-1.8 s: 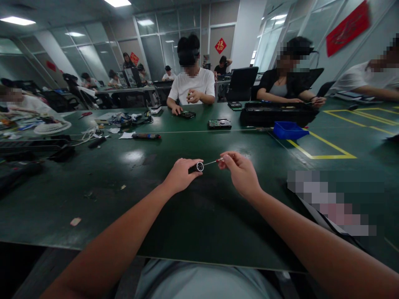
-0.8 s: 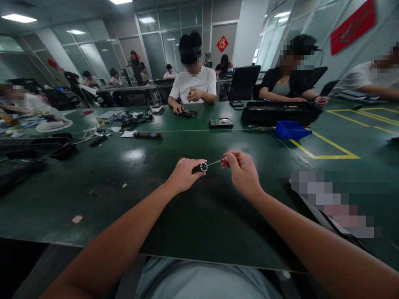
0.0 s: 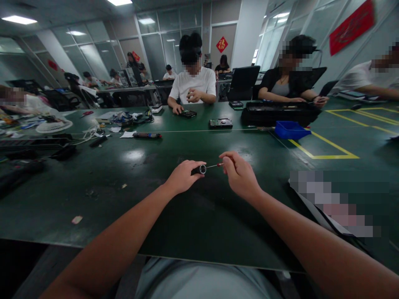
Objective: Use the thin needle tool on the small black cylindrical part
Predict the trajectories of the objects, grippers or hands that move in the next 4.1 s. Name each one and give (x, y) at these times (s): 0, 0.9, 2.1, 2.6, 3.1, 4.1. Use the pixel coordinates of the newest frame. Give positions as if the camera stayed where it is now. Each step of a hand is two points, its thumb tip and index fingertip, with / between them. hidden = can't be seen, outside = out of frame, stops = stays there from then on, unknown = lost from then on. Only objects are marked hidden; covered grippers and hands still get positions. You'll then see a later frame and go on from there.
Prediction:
thin needle tool with red handle: (219, 164) (219, 161) (217, 166) (218, 161) (220, 160) (224, 155)
black cylindrical part with silver rim: (199, 170) (199, 168) (197, 168) (197, 167) (197, 167) (185, 155)
left hand: (202, 175)/(206, 164) (202, 173)/(206, 162) (202, 173)/(204, 162) (201, 172)/(206, 161) (200, 172)/(204, 162) (195, 154)/(193, 154)
right hand: (224, 158)/(219, 159) (228, 152)/(225, 156) (223, 159)/(217, 158) (226, 152)/(222, 157) (231, 151)/(227, 155) (233, 152)/(229, 152)

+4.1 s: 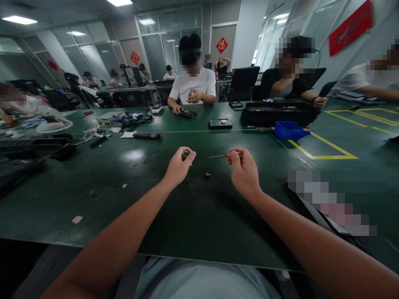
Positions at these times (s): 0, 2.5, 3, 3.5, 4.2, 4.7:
thin needle tool with red handle: (224, 155) (220, 156) (220, 155) (220, 155) (219, 156) (223, 169)
black cylindrical part with silver rim: (185, 155) hidden hidden (32, 174) (184, 155) (196, 170)
right hand: (233, 152)/(229, 152) (227, 154)/(224, 153) (227, 154)/(224, 152) (227, 153)/(224, 152) (225, 154)/(223, 153) (226, 153)/(225, 163)

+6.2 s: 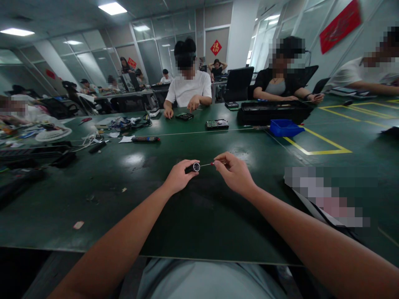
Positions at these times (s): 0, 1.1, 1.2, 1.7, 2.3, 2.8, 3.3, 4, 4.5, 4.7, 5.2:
right hand: (215, 162)/(214, 164) (217, 156)/(214, 159) (220, 154)/(216, 159) (221, 151)/(219, 157) (214, 158)/(219, 169) (213, 165)/(210, 164) (214, 163)/(209, 158) (219, 154)/(217, 159) (222, 152)/(221, 158) (221, 153)/(220, 157) (219, 157)/(218, 160)

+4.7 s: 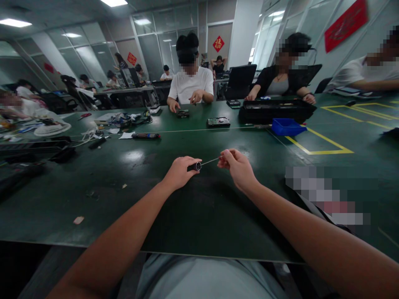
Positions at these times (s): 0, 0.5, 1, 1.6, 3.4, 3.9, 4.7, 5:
black cylindrical part with silver rim: (195, 167) (195, 167) (186, 157) (199, 174) hidden hidden (83, 163) (128, 152)
left hand: (198, 171)/(203, 161) (198, 172)/(201, 162) (193, 158)/(192, 157) (204, 178)/(204, 173) unknown
right hand: (223, 150)/(221, 155) (221, 154)/(220, 158) (220, 155)/(218, 157) (219, 156)/(217, 159) stops

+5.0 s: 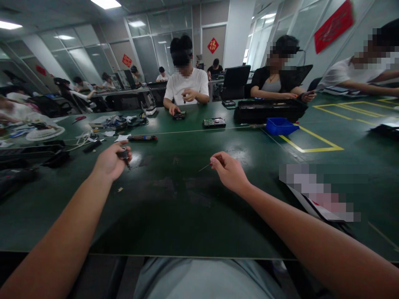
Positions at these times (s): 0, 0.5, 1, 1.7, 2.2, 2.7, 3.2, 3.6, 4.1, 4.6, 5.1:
black cylindrical part with silver rim: (123, 155) (191, 167) stops
left hand: (126, 151)/(127, 143) (192, 165)/(198, 155) (190, 172)/(196, 165) (193, 171)/(196, 161) (193, 171)/(196, 161) (193, 172)/(196, 161) (193, 171)/(196, 161) (196, 172)/(198, 161) stops
right hand: (212, 158)/(211, 162) (214, 156)/(213, 159) (211, 158)/(211, 163) (210, 158)/(212, 164) (207, 163)/(211, 165) (211, 159)/(206, 160) (212, 161)/(208, 158) (217, 151)/(214, 155) (218, 150)/(216, 155) (209, 158)/(216, 166) (214, 156)/(209, 158)

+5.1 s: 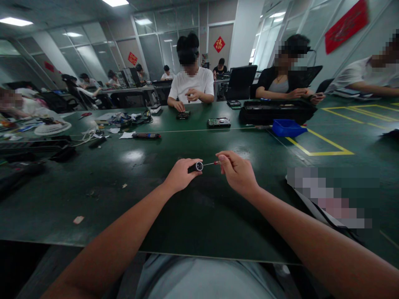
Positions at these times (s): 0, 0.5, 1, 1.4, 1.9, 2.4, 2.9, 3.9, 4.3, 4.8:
right hand: (220, 156)/(215, 158) (219, 158)/(216, 156) (224, 149)/(221, 157) (223, 151)/(220, 155) (215, 159)/(222, 166) (215, 163)/(212, 159) (218, 160)/(213, 157) (225, 150)/(222, 154) (217, 157)/(220, 163) (217, 162)/(214, 162)

